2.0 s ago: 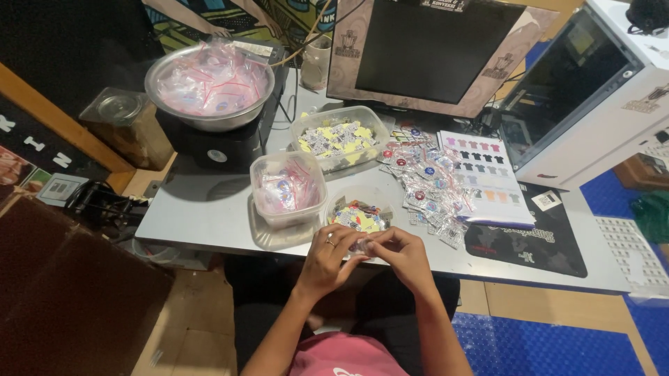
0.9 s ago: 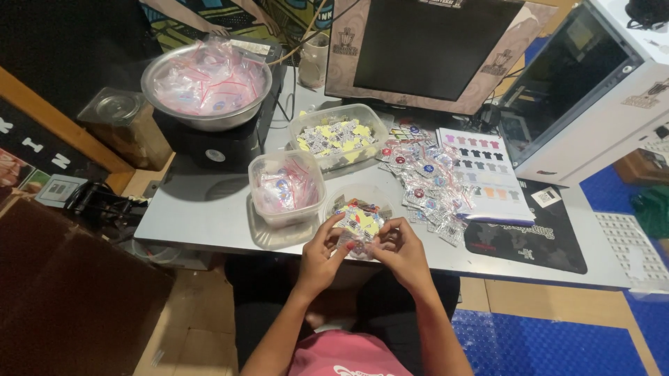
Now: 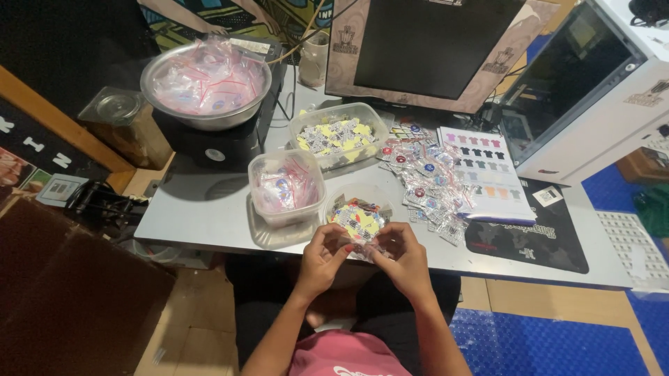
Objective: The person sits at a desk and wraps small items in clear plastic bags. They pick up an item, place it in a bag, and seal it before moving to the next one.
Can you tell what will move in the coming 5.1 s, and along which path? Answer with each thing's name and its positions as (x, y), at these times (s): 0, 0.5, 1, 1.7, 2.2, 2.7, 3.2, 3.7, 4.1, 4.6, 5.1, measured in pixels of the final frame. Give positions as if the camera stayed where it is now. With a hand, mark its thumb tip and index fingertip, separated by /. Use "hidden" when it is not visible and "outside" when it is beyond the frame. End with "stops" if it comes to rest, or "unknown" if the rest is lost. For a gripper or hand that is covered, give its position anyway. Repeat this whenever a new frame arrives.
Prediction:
small clear plastic zip bag: (361, 251) (361, 252) (363, 252) (361, 250) (360, 250) (361, 253) (364, 256) (360, 243) (358, 223) (358, 210) (358, 196)
left hand: (352, 246)/(345, 230) (351, 244)/(342, 224) (352, 245)/(343, 224) (350, 243)/(353, 235) (352, 244)/(354, 235) (353, 246)/(357, 238) (356, 249)/(357, 247) (350, 235)/(352, 231) (349, 221)/(344, 202) (374, 221)/(370, 193) (368, 202)/(355, 176)
right hand: (367, 251)/(382, 233) (369, 252)/(383, 233) (370, 253)/(383, 234) (369, 254)/(380, 232) (372, 253)/(380, 229) (372, 255)/(378, 231) (370, 256)/(376, 233) (373, 242)/(377, 220) (368, 222)/(378, 202) (368, 213)/(374, 194) (362, 206)/(361, 196)

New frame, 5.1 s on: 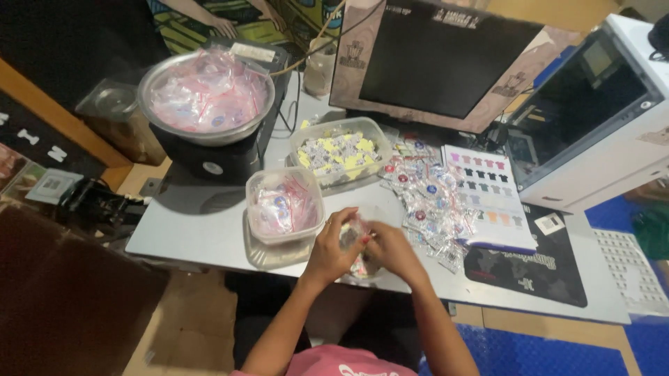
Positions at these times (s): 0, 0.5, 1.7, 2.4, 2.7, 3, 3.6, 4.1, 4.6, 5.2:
small clear plastic zip bag: (358, 231) (353, 228) (349, 228) (368, 212) (365, 211) (361, 217) (364, 221) (367, 218) (368, 220) (369, 224)
left hand: (368, 238)/(356, 209) (365, 233)/(353, 206) (362, 235)/(345, 209) (374, 219)/(371, 191) (373, 222)/(364, 193) (375, 226)/(366, 197) (371, 228)/(368, 205) (371, 230)/(371, 207) (373, 233)/(374, 209) (374, 236)/(375, 216)
right hand: (361, 237)/(360, 225) (364, 233)/(359, 223) (349, 253)/(362, 244) (380, 208)/(379, 204) (378, 208)/(379, 204) (401, 210)/(384, 212) (390, 216)/(389, 212) (376, 220)/(378, 211) (379, 222)/(378, 216) (376, 226)/(380, 220)

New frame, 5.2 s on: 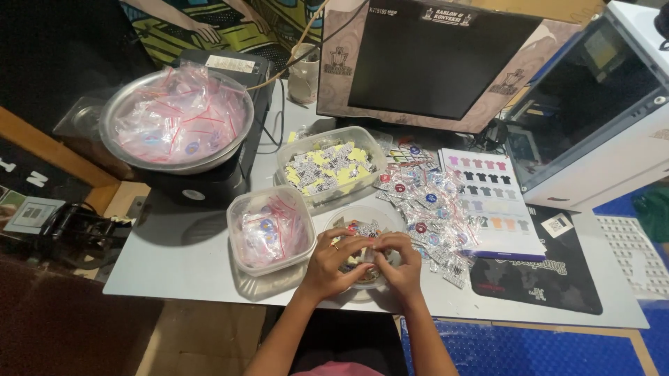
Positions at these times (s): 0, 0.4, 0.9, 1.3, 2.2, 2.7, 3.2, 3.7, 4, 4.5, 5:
left hand: (372, 264)/(372, 243) (359, 248)/(355, 223) (365, 254)/(354, 224) (364, 255)/(358, 230) (358, 246)/(356, 236) (355, 245)/(354, 241) (354, 243)/(353, 234) (373, 266)/(378, 241) (375, 269)/(370, 242) (370, 260)/(361, 230) (366, 256)/(355, 228)
right hand: (374, 251)/(378, 244) (376, 249)/(389, 235) (374, 248)/(392, 234) (369, 254)/(375, 244) (376, 246)/(381, 244) (373, 250)/(377, 245) (377, 249)/(376, 244) (371, 251)/(374, 243) (383, 247)/(373, 242) (367, 264)/(368, 257) (377, 239)/(375, 235)

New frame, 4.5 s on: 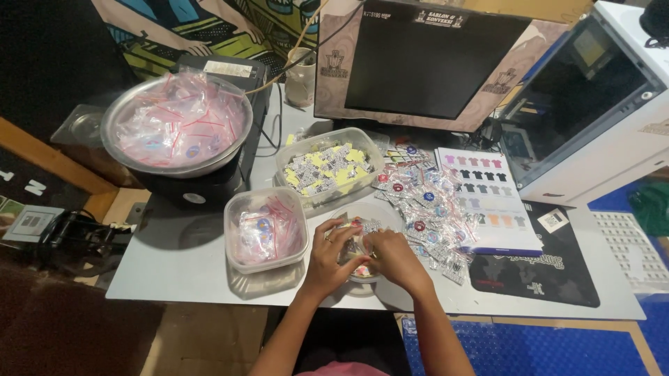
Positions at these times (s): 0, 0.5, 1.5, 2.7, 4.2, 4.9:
small clear plastic zip bag: (356, 244) (356, 241) (360, 251) (360, 257) (370, 258) (369, 249)
left hand: (370, 257)/(360, 228) (366, 253)/(354, 226) (370, 261)/(365, 237) (355, 253)/(353, 244) (362, 256)/(357, 234) (357, 251)/(359, 239)
right hand: (367, 262)/(368, 255) (376, 237)/(374, 233) (370, 250)/(377, 245) (367, 266)/(367, 255) (376, 259)/(379, 252) (382, 249)/(380, 239)

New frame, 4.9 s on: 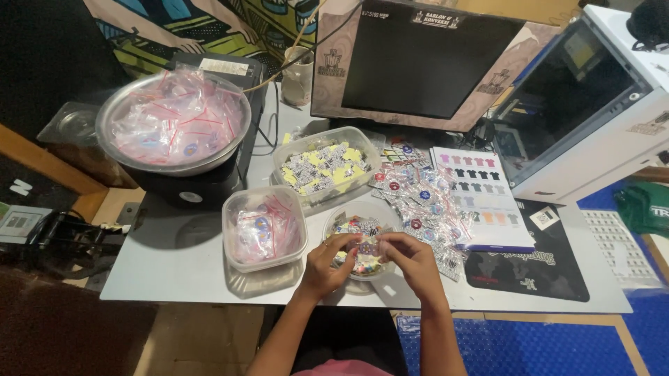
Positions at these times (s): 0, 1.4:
left hand: (356, 249)/(359, 236) (357, 247)/(354, 249)
right hand: (380, 247)/(379, 237) (368, 251)/(367, 250)

